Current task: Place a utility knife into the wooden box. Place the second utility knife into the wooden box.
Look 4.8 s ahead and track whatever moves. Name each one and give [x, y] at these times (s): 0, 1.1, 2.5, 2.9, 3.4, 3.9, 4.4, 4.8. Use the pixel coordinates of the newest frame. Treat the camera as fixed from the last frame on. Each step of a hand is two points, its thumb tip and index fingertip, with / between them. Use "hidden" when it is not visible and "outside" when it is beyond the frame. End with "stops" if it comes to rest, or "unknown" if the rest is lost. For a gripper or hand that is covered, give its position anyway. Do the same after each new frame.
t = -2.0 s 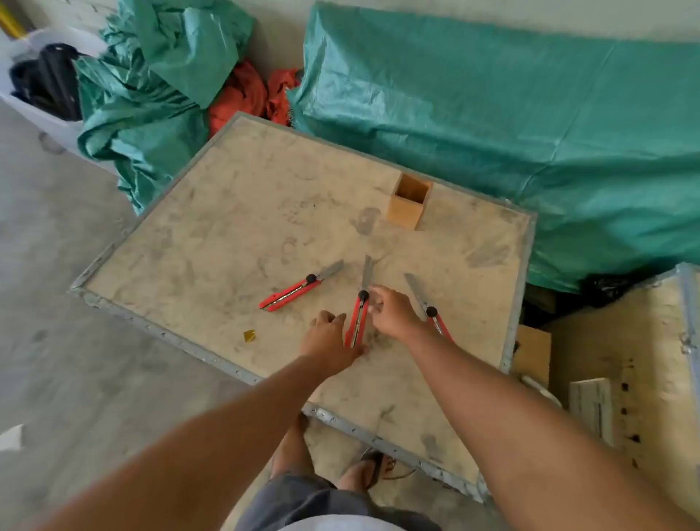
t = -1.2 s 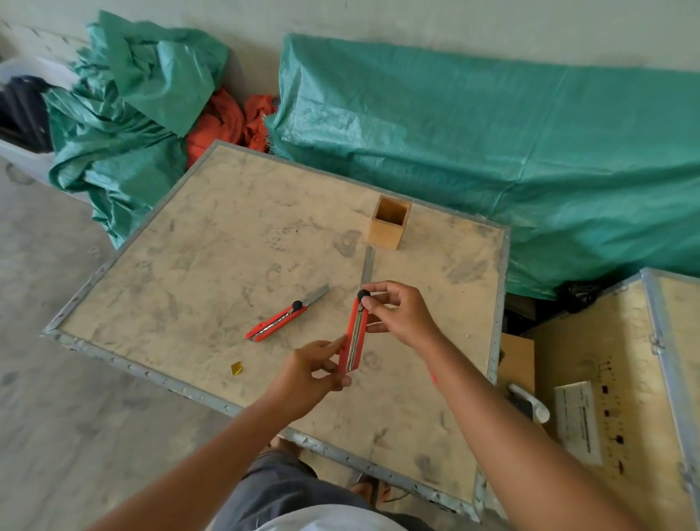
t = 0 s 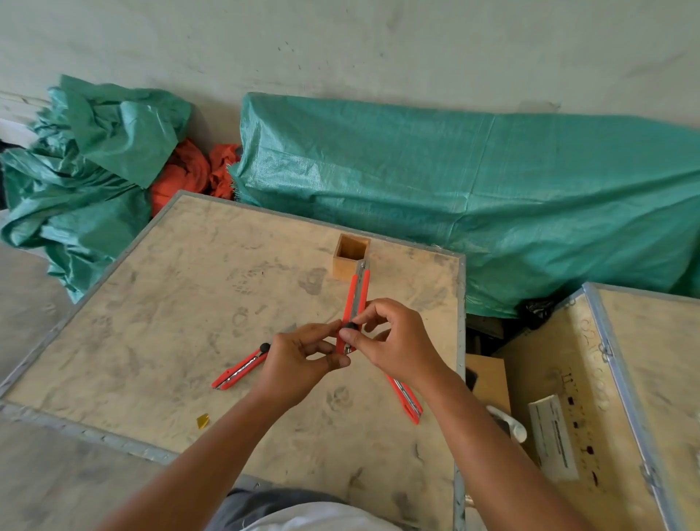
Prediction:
red utility knife: [354, 305] [371, 223] [362, 246] stops
red utility knife: [244, 367] [244, 367] [244, 367] [244, 361] [239, 361] [286, 344] [339, 326] [346, 314]
left hand: [347, 362]/[346, 321] [348, 256]/[348, 232] [270, 329]/[265, 321] [240, 379]/[236, 362] [228, 380]/[236, 365] [267, 381]/[274, 349] [324, 377]/[327, 343] [335, 368]/[335, 333]
right hand: [345, 330]/[355, 322] [371, 229]/[369, 213] [309, 325]/[306, 315] [265, 349]/[270, 335] [261, 345]/[262, 340] [306, 314]/[307, 305] [333, 346]/[331, 336] [335, 337]/[339, 326]

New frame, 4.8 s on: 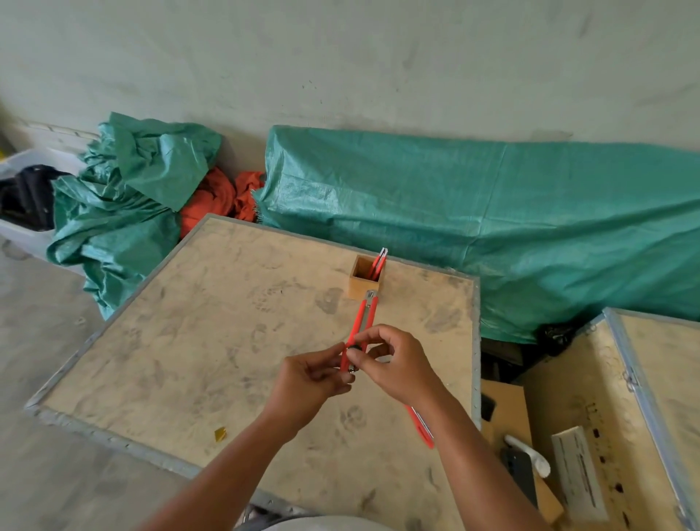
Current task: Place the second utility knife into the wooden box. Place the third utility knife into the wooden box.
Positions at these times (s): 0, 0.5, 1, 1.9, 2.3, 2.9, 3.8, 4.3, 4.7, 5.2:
red utility knife: [360, 330] [368, 309] [382, 276] [363, 264] stops
red utility knife: [419, 423] [419, 423] [419, 423] [419, 423] [419, 423] [419, 423] [404, 397] [360, 363] [330, 328] [321, 320]
left hand: [349, 382]/[350, 347] [352, 357]/[353, 327] [365, 308]/[370, 281] [361, 278]/[354, 259] [365, 278]/[354, 265] [405, 397]/[384, 380] [401, 421]/[404, 393] [347, 395]/[355, 362] [305, 366]/[315, 344] [296, 360]/[306, 339]
right hand: [349, 352]/[353, 341] [356, 333]/[359, 325] [382, 284]/[384, 270] [377, 267]/[371, 258] [391, 284]/[388, 275] [414, 362]/[407, 354] [409, 369]/[405, 362] [370, 338]/[366, 325] [324, 347]/[320, 333] [312, 347]/[306, 332]

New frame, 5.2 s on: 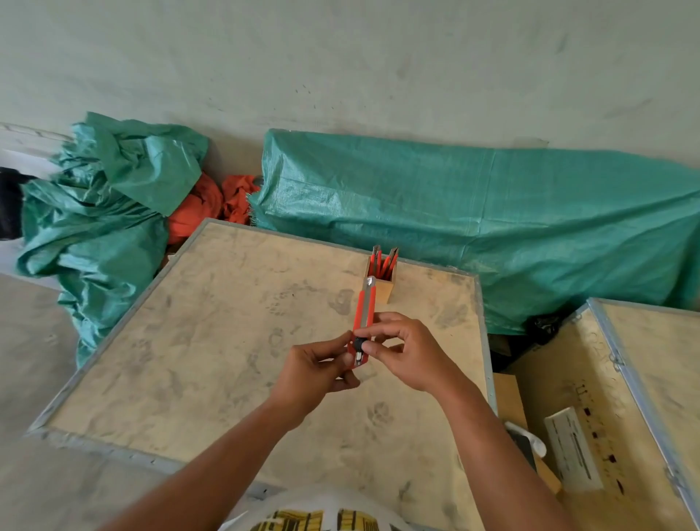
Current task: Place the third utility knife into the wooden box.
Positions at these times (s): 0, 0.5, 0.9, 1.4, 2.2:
red utility knife: [364, 319] [382, 311] [395, 301] [407, 272] [395, 255]
left hand: [351, 358]/[356, 337] [366, 353]/[373, 330] [377, 342]/[382, 319] [389, 303]/[396, 284] [380, 277]/[372, 263]
right hand: [363, 345]/[355, 330] [373, 337]/[384, 331] [383, 328]/[398, 324] [408, 286]/[406, 267] [396, 270]/[393, 258]

